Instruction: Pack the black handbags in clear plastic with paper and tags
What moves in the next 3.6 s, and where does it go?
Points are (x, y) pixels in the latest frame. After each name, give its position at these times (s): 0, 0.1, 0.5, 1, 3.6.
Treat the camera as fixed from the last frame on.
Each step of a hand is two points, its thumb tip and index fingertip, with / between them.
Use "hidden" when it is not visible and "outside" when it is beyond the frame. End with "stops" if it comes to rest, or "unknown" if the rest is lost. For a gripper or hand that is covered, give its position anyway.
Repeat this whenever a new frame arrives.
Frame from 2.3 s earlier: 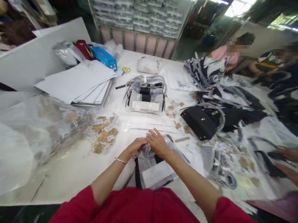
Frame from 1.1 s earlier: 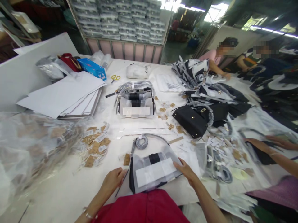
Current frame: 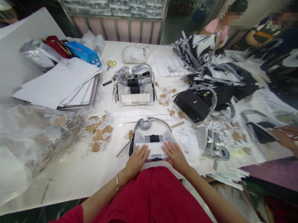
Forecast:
black handbag wrapped in plastic and paper: (154, 146) (154, 146) (154, 146) (155, 146) (138, 98)
left hand: (142, 160)/(151, 151) (142, 159)/(152, 153) (145, 162)/(152, 156) (148, 159)/(147, 141) (122, 104)/(113, 95)
right hand: (168, 158)/(162, 147) (169, 156)/(161, 148) (166, 159)/(163, 148) (165, 161)/(163, 139) (151, 104)/(156, 99)

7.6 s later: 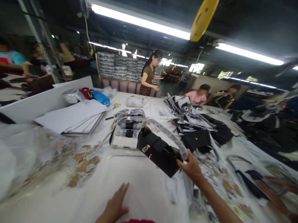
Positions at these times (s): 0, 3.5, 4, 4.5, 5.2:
black handbag with gold clasp: (159, 153) hidden hidden (130, 194) (128, 183)

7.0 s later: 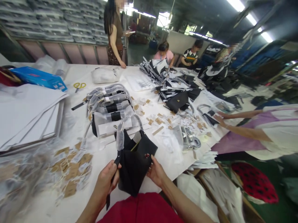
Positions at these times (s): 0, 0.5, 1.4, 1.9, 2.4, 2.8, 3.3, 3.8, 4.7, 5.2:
black handbag with gold clasp: (135, 161) (129, 151) (127, 156) (125, 154) (125, 154) (125, 154) (125, 154) (125, 154) (121, 165) (122, 164)
small clear plastic strap sleeve: hidden hidden hidden hidden (119, 215) (125, 219) outside outside outside outside
left hand: (117, 162)/(120, 167) (138, 169)/(138, 173) (129, 187)/(129, 187) (141, 195)/(140, 194) (128, 182)/(126, 187) (127, 201)/(127, 203) unknown
right hand: (150, 155)/(145, 159) (152, 163)/(150, 165) unknown

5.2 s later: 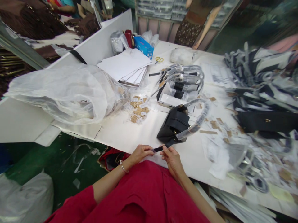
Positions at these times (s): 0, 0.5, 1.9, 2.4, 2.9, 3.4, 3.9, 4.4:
small clear plastic strap sleeve: (156, 158) (162, 154) (162, 145) (160, 146) (158, 145) (160, 147) (165, 141) (168, 142)
left hand: (152, 154)/(154, 155) (165, 143)/(162, 145) (167, 141)/(163, 141) (166, 141)/(162, 141) (163, 138)/(161, 142) (166, 141)/(163, 141) (165, 142)/(168, 140) (163, 149)/(170, 143)
right hand: (163, 147)/(163, 147) (169, 145)/(167, 145) (169, 139)/(167, 142) (168, 137)/(166, 142) (168, 138)/(165, 142) (167, 137)/(166, 142) (168, 139)/(168, 142) (170, 138)/(169, 143)

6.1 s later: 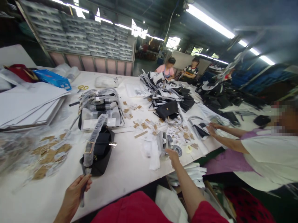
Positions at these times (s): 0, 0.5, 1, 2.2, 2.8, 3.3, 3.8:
black handbag with gold clasp: (99, 151) (98, 151) (98, 152) (91, 152) (86, 153) (90, 152) (91, 152)
small clear plastic strap sleeve: (84, 186) (84, 187) (84, 189) (82, 196) (76, 201) (87, 182) (88, 182)

